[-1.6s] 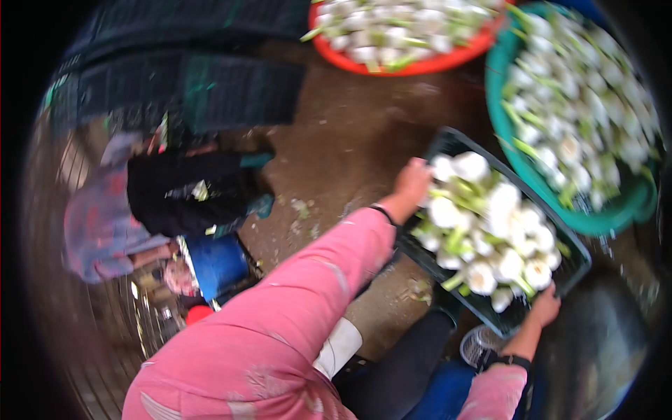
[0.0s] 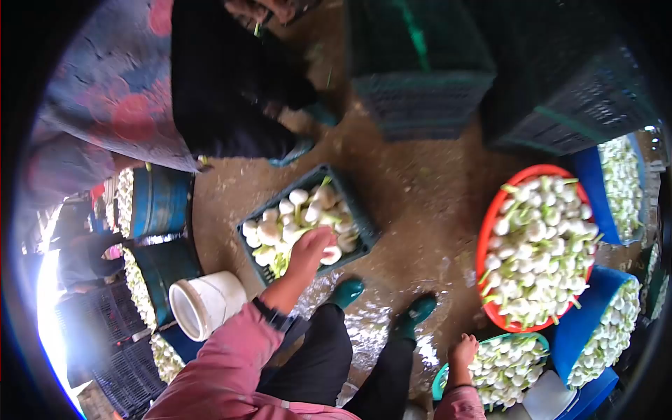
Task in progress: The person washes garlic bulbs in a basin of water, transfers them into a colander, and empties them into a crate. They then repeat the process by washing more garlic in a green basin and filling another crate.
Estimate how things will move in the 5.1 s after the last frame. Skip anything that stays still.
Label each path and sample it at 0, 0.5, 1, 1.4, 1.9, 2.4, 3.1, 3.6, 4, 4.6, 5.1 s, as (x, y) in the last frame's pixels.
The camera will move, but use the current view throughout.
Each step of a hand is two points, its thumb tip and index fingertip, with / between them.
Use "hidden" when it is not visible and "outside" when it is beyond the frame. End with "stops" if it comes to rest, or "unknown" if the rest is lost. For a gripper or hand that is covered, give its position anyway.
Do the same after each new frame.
dark crate with green net lining: (418, 63) (433, 77) (462, 107) outside (389, 398) (406, 396) stops
steel colander: (338, 392) (338, 392) (338, 392) (338, 392) (338, 392) (338, 392) outside outside outside outside outside

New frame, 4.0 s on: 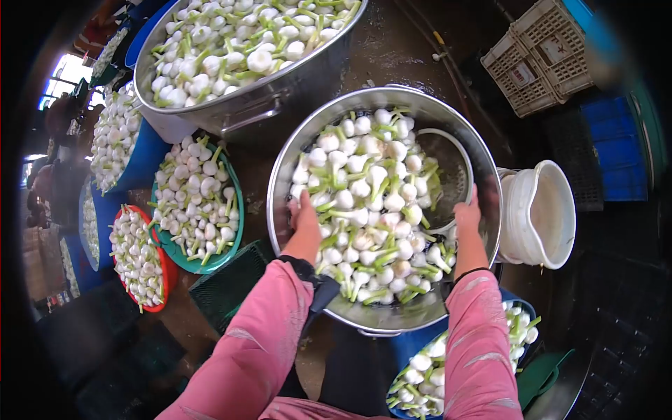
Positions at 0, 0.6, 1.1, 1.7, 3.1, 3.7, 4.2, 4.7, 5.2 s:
steel colander: (436, 181) (385, 225) (372, 278) (248, 333) (286, 37) (251, 53) (202, 34) (198, 327) (241, 339)
batch of garlic bulbs: hidden (390, 219) (366, 274) (232, 314) hidden (156, 243) (156, 243) hidden hidden
batch of garlic bulbs: hidden hidden hidden hidden hidden (261, 59) (251, 47) (238, 316) (243, 291)
left hand: (307, 196)/(300, 201) (339, 175)/(348, 179) (275, 294)/(283, 264) (212, 333)/(229, 334) (187, 52)/(189, 66) (169, 45)/(174, 51) (116, 39)/(141, 28) (147, 319)/(153, 306) (211, 336)/(220, 335)
right hand: (459, 207)/(471, 186) (416, 266)/(415, 254) (426, 319)/(431, 292) (251, 316)/(259, 331) (299, 32)/(310, 27) (262, 57)/(265, 58) (234, 58)/(249, 48) (219, 306)/(222, 310) (233, 324)/(244, 331)

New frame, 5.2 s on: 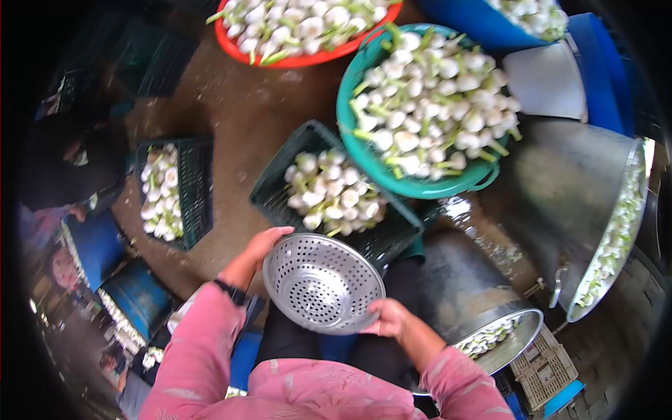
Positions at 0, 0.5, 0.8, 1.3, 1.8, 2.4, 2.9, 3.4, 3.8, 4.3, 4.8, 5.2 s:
steel colander: (323, 283) (533, 71) (488, 30) (464, 98) (472, 120) (456, 142) (444, 149) (437, 153) (436, 157) (430, 156) (432, 163) (404, 207)
batch of garlic bulbs: hidden hidden hidden hidden hidden (404, 142) (416, 136) (423, 139) (419, 142) (419, 139) (423, 157) (390, 209)
left hand: (285, 226)/(292, 235) (354, 149)/(360, 170) (372, 165)/(378, 171) (350, 150)/(355, 152) (371, 120)/(367, 124) (370, 113)/(368, 119) (409, 115)/(395, 110) (369, 89)/(355, 96) (382, 90)/(381, 96) (424, 148)/(420, 131) (380, 110)/(379, 110) (375, 164)/(378, 153)
right hand: (372, 304)/(356, 303) (543, 113)/(561, 98) (514, 51)/(515, 33) (500, 139)/(511, 113) (478, 158)/(499, 140) (472, 165)/(487, 149) (463, 173)/(462, 173) (452, 175)/(470, 168) (449, 178)/(456, 171) (444, 179)/(447, 174) (460, 197)/(458, 186) (438, 250)/(434, 229)

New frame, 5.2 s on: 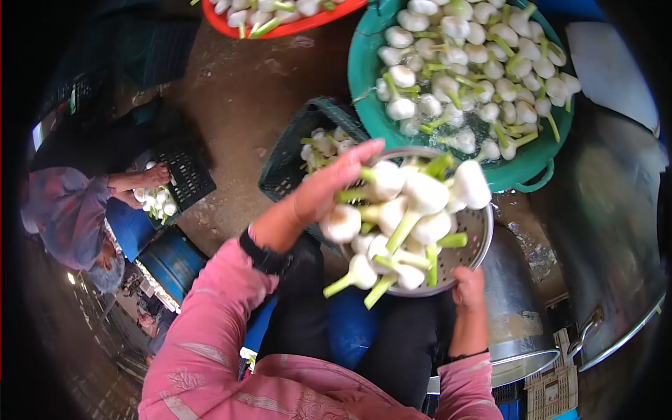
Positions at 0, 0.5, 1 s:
steel colander: (415, 223) (333, 270) (543, 167)
batch of garlic bulbs: (401, 218) (342, 223) (345, 189)
left hand: (362, 177)/(380, 149) (281, 205)/(305, 217) (347, 113)/(358, 111)
right hand: (456, 274)/(458, 242) (385, 270)/(371, 290) (549, 238)/(573, 217)

